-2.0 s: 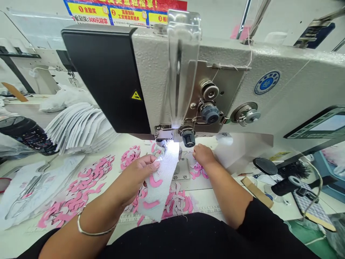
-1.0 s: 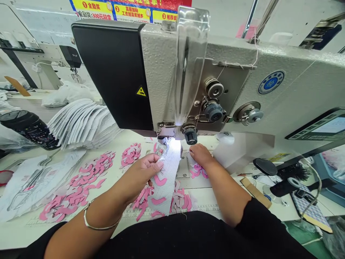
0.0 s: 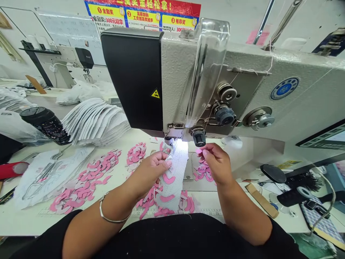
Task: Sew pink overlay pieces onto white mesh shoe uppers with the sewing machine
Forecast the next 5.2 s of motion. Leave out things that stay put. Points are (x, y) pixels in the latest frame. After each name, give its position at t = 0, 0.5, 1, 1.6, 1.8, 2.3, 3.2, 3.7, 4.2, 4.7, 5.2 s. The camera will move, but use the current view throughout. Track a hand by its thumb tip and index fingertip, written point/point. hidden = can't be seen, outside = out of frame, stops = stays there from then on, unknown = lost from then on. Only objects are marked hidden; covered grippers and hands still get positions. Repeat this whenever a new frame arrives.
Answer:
white mesh shoe upper: (172, 173) (173, 172) (173, 172) (168, 173) (164, 170) (166, 162) (168, 161) (167, 161) (168, 157) (176, 152) (175, 153)
curved pink overlay piece: (200, 151) (180, 158) (177, 158) (175, 155) (175, 152) (174, 149) (175, 149) (175, 150) (176, 148) hidden hidden
left hand: (174, 161)/(171, 164) (173, 161)/(173, 162) (177, 158)/(172, 164) (175, 154)/(170, 159) (175, 150)/(170, 152) (173, 148)/(171, 149) (176, 150)/(173, 147) (175, 149)/(172, 147) (168, 156)/(165, 145) (176, 158)/(178, 150) (172, 158)/(177, 153)
right hand: (203, 150)/(198, 149) (182, 155)/(182, 158) (181, 154)/(184, 159) (189, 161)/(179, 155) (186, 160)/(177, 151) (184, 159)/(176, 150) (185, 158)/(177, 151) (185, 158)/(177, 152) (184, 158)/(178, 151) (186, 155)/(184, 145) (186, 156)/(179, 150)

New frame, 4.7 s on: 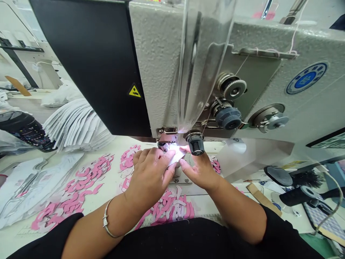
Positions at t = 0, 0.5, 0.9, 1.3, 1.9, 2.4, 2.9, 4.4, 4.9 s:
white mesh shoe upper: (172, 155) (172, 155) (170, 155) (172, 156) (173, 156) (174, 160) (173, 157) (153, 143) (153, 143)
white mesh shoe upper: (30, 186) (30, 186) (30, 186) (30, 186) (30, 186) (30, 186) (30, 186) (30, 186) (39, 176)
left hand: (172, 164)/(173, 154) (167, 164)/(173, 158) (167, 163)/(172, 157) (164, 163)/(170, 156) (162, 164)/(169, 156) (162, 164)/(169, 157) (161, 156)/(165, 154) (61, 164)/(53, 164) (46, 178)/(32, 182)
right hand: (183, 160)/(180, 149) (182, 161)/(175, 155) (181, 163)/(175, 155) (180, 167)/(173, 158) (181, 169)/(171, 158) (180, 167)/(171, 158) (177, 167)/(170, 156) unknown

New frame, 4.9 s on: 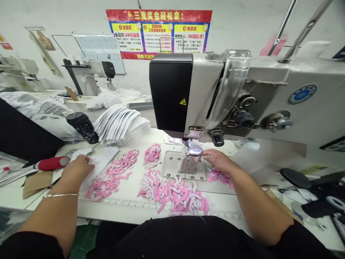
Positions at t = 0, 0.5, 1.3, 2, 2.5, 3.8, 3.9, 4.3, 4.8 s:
white mesh shoe upper: (93, 158) (130, 161) (213, 166) (209, 158) (208, 161) (198, 152) stops
curved pink overlay piece: hidden hidden hidden hidden (160, 175) (186, 154) stops
right hand: (204, 156)/(200, 155) (190, 188)/(183, 170) (226, 141)/(221, 145) (228, 172)/(233, 176) (232, 174)/(236, 179) (195, 160)/(191, 158) (196, 160)/(192, 158) (195, 163)/(191, 160) (194, 163)/(189, 163)

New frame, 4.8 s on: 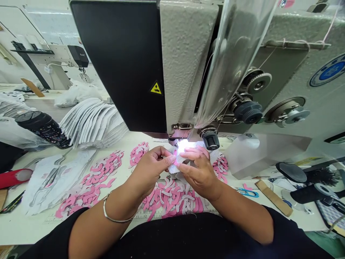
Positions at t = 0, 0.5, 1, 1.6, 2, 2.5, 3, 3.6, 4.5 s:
white mesh shoe upper: (188, 154) (186, 155) (184, 157) (183, 158) (184, 159) (186, 160) (200, 160) (200, 160) (189, 160)
curved pink overlay piece: (176, 158) (176, 158) (179, 154) (179, 154) (179, 153) (180, 150) hidden hidden hidden
left hand: (177, 156)/(170, 160) (178, 155)/(170, 150) (182, 149)/(176, 152) (181, 153)/(175, 153) (182, 151)/(175, 151) (180, 150)/(177, 150) (177, 147)/(175, 147) (173, 145)/(170, 148) (177, 155)/(171, 160)
right hand: (184, 167)/(178, 168) (185, 166)/(179, 167) (186, 160)/(180, 163) (187, 159)/(182, 161) (187, 157)/(183, 161) (187, 157)/(180, 155) (186, 160)/(179, 152) (187, 159)/(184, 153) (192, 159)/(188, 152)

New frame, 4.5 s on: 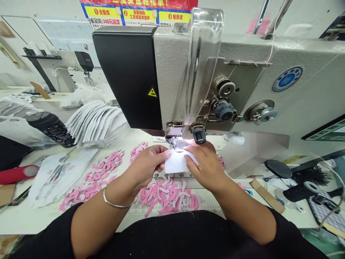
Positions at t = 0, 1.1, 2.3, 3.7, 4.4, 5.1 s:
white mesh shoe upper: (186, 158) (197, 152) (190, 155) (186, 158) (184, 155) (183, 155)
left hand: (173, 152)/(168, 156) (167, 183)/(165, 185) (174, 148)/(168, 151) (175, 149)/(170, 151) (176, 146)/(172, 148) (175, 148)/(171, 147)
right hand: (187, 155)/(183, 149) (179, 181)/(178, 182) (184, 163)/(182, 154) (189, 160)/(178, 159) (191, 156)/(180, 155) (189, 156)/(180, 154)

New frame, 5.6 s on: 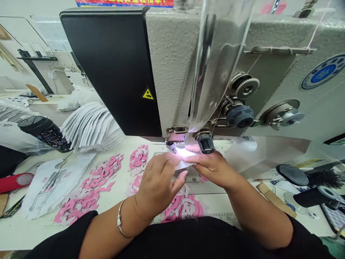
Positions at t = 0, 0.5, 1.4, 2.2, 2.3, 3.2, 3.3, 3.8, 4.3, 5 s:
white mesh shoe upper: (184, 158) (189, 156) (191, 162) (190, 156) (190, 156) (182, 173) (183, 174) (182, 162) stops
curved pink overlay piece: (177, 154) (177, 153) hidden hidden hidden (163, 186) (165, 189) (172, 193) (169, 192) (168, 191)
left hand: (178, 169)/(180, 158) (177, 168)/(185, 161) (167, 160)/(176, 153) (165, 149)/(170, 146) (165, 148)/(169, 147) (158, 132)/(162, 139) (165, 140)/(162, 139) (158, 160)/(157, 155) (107, 172)/(104, 173) (111, 175)/(106, 177)
right hand: (193, 162)/(183, 162) (195, 165)/(189, 152) (190, 173)/(184, 155) (187, 166)/(184, 149) (188, 166)/(184, 149) (193, 179)/(183, 179) (193, 187)/(184, 181) (191, 164)/(184, 158) stops

